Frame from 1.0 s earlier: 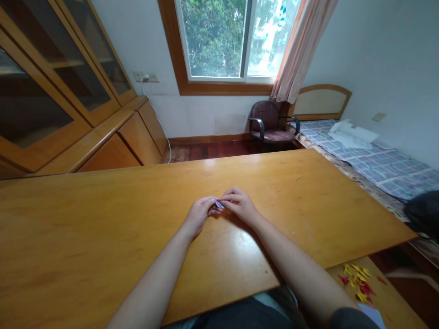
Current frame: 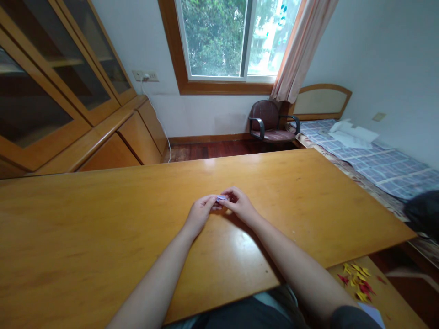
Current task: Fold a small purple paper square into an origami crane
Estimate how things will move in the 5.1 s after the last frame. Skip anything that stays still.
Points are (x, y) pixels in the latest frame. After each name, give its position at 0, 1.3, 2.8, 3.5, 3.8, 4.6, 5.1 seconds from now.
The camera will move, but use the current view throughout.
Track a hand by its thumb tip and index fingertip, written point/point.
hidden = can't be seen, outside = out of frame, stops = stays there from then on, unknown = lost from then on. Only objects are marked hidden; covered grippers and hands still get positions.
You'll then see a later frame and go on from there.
left hand: (218, 197)/(224, 198) (222, 203)/(225, 207) (222, 202)/(221, 207) (220, 200)/(219, 207) (222, 203)/(220, 209) (224, 206)/(219, 211) (221, 204)/(221, 207)

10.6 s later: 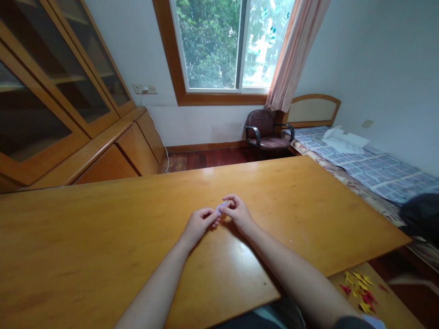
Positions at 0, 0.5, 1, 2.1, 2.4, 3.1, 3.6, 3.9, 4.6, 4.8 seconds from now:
left hand: (220, 214)/(219, 220) (216, 210)/(214, 217) (217, 211)/(215, 217) (220, 215)/(218, 223) (221, 215)/(218, 224) (220, 215)/(218, 223) (215, 207)/(214, 211) (212, 206)/(212, 206) (216, 210)/(216, 208) (214, 209)/(214, 209)
right hand: (220, 208)/(224, 201) (225, 201)/(225, 199) (221, 206)/(222, 203) (219, 211)/(220, 201) (219, 210)/(220, 201) (222, 206)/(223, 199) (226, 201)/(226, 196) (223, 204)/(222, 202) (221, 208)/(219, 205) (220, 209)/(217, 207)

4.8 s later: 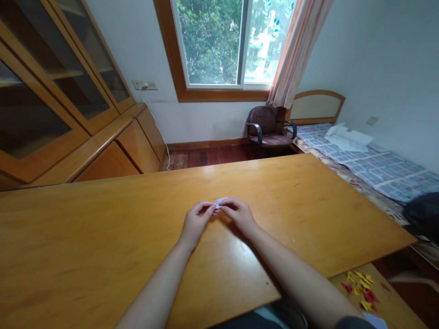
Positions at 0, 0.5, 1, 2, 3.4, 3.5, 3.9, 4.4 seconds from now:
left hand: (215, 207)/(215, 208) (216, 209)/(214, 204) (216, 210)/(214, 203) (218, 214)/(215, 218) stops
right hand: (221, 208)/(219, 206) (221, 210)/(218, 210) (220, 211)/(217, 209) (221, 214)/(217, 215) (222, 210)/(220, 211) (221, 210)/(220, 209) (222, 208)/(223, 200) (221, 208)/(222, 199)

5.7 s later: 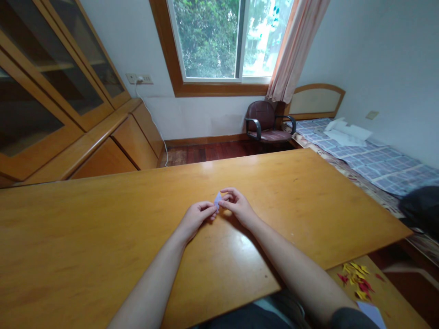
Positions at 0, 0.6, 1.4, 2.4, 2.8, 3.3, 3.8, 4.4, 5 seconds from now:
left hand: (219, 208)/(218, 212) (220, 210)/(216, 214) (220, 210)/(215, 214) (220, 207)/(216, 212) (222, 208)/(218, 214) (221, 207)/(219, 212) (221, 207)/(216, 213) (214, 202)/(212, 204) (214, 202)/(213, 203)

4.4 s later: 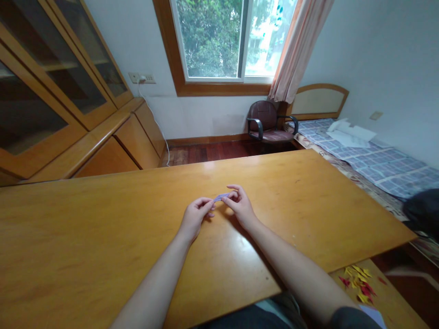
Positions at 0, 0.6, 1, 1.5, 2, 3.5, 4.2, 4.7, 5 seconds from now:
left hand: (215, 202)/(213, 204) (215, 203)/(215, 203) (212, 204)/(212, 207) (210, 202)/(212, 206) (214, 205)/(214, 204) (212, 201)/(211, 203) (212, 202)/(208, 196) (214, 205)/(215, 205) (216, 206)/(217, 204)
right hand: (223, 198)/(228, 189) (220, 202)/(223, 194) (218, 204)/(219, 201) (218, 205)/(219, 203) (219, 205)/(219, 203) (227, 196)/(224, 194) (220, 202)/(220, 200) stops

